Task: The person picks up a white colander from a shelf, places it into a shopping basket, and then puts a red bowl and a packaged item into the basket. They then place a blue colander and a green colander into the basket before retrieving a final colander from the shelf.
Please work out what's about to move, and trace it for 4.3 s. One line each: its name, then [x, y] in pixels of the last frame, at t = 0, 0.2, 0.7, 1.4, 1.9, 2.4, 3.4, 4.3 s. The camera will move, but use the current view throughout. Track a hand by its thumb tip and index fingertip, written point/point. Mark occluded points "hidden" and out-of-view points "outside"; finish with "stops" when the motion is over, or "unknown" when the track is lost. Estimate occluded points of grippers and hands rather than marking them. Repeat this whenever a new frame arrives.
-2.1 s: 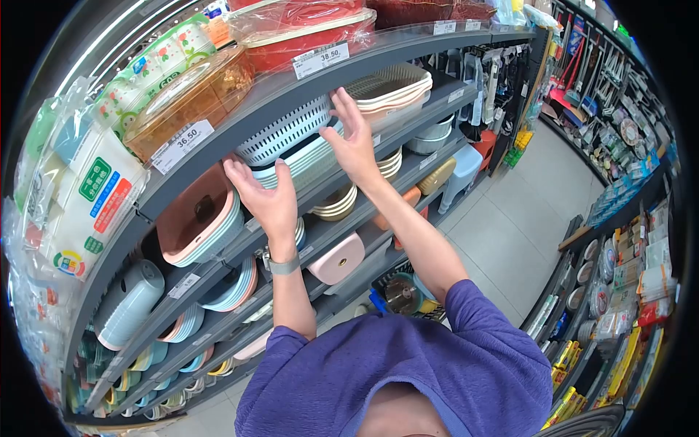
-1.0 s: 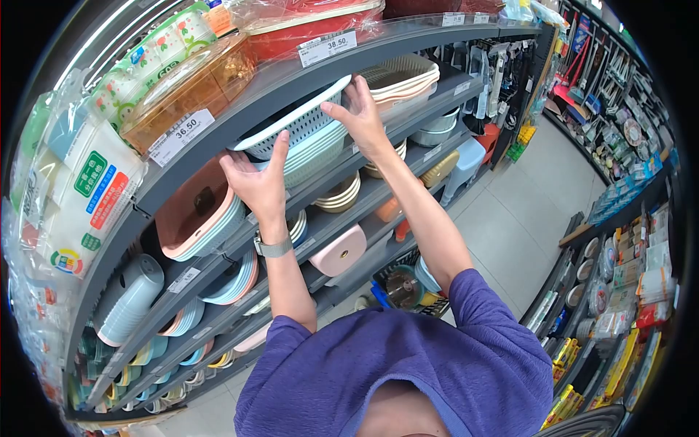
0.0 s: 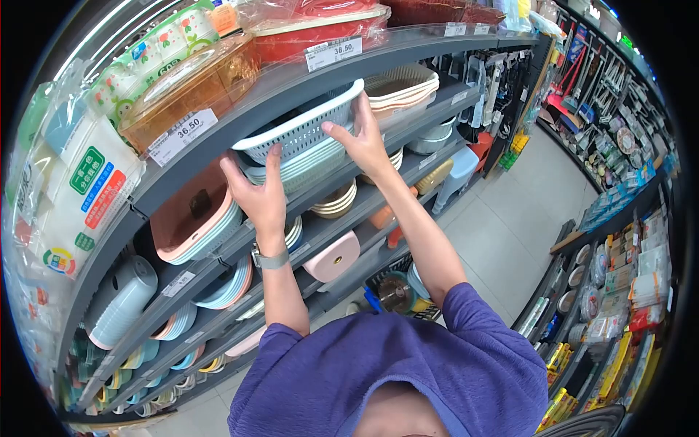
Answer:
light blue rectangular perforated basket: [299, 122] [297, 123] [270, 137] stops
black shopping basket with blue handle: [402, 288] [402, 288] [402, 288] [402, 288] [423, 289] [403, 292] [417, 289] [417, 289]
left hand: [276, 146]/[240, 137] [276, 144]/[241, 137] [313, 205]/[299, 187] [382, 329]/[376, 322] [364, 339]/[357, 333] [330, 334]/[324, 330] [244, 321]/[245, 318] [189, 293]/[185, 289]
right hand: [323, 126]/[348, 78] [324, 125]/[354, 81] [373, 178]/[376, 157] [417, 328]/[420, 326] [411, 326]/[414, 321] [389, 331]/[393, 327] [308, 309]/[310, 305] [223, 268]/[229, 261]

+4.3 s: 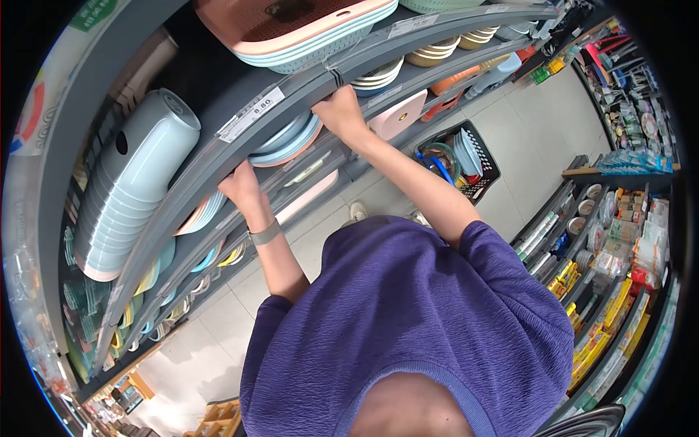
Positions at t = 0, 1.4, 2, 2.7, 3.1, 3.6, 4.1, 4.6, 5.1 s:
round light blue colander: [277, 127] [299, 140] [457, 147] [502, 187] [491, 185] [507, 189] stops
left hand: [240, 146]/[229, 143] [259, 199]/[250, 193] [390, 177]/[393, 189] [479, 167]/[469, 173] [472, 161]/[465, 168] [473, 187]/[467, 190] [473, 181]/[467, 183] [453, 198]/[439, 188] [457, 186]/[447, 186]
right hand: [307, 99]/[313, 92] [358, 114]/[354, 101] [497, 172]/[492, 161] [504, 213]/[499, 214] [488, 202]/[482, 204] [498, 191]/[504, 198] [472, 197]/[470, 199] [462, 212]/[460, 206] [460, 204]/[463, 202]

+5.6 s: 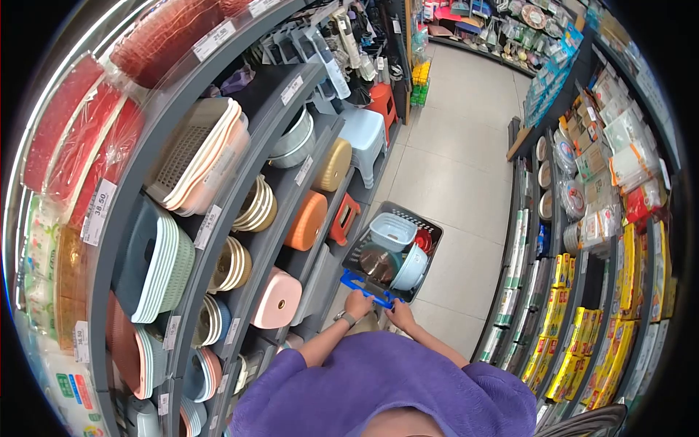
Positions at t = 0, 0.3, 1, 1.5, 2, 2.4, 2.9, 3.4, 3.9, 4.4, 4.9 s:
black shopping basket with blue handle: [393, 250] [400, 232] [422, 203] [436, 190] [434, 178] [425, 167] stops
left hand: [373, 297]/[365, 302] [384, 274]/[379, 273] [404, 223]/[405, 226] [407, 203]/[389, 188] [420, 197]/[407, 198] [392, 166]/[384, 164] [302, 144]/[276, 144] [301, 137]/[275, 138] [304, 134]/[276, 138] [288, 133]/[273, 141] [279, 135]/[270, 143]
right hand: [384, 311]/[393, 303] [395, 286]/[406, 276] [413, 248]/[422, 242] [422, 233]/[426, 233] [439, 220]/[441, 218] [423, 165]/[430, 163] [314, 99]/[311, 102] [307, 102]/[302, 107] [306, 92]/[297, 100] stops

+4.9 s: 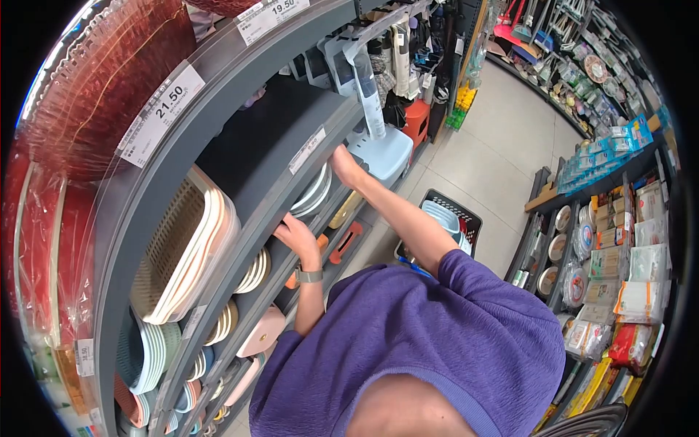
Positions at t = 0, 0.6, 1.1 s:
pale green colander with gold handles: [306, 184] [329, 183] [402, 205]
left hand: [282, 206]/[271, 205] [338, 228]/[298, 223] [379, 250]/[366, 238]
right hand: [325, 138]/[312, 139] [359, 137]/[340, 142] [443, 206]/[436, 186]

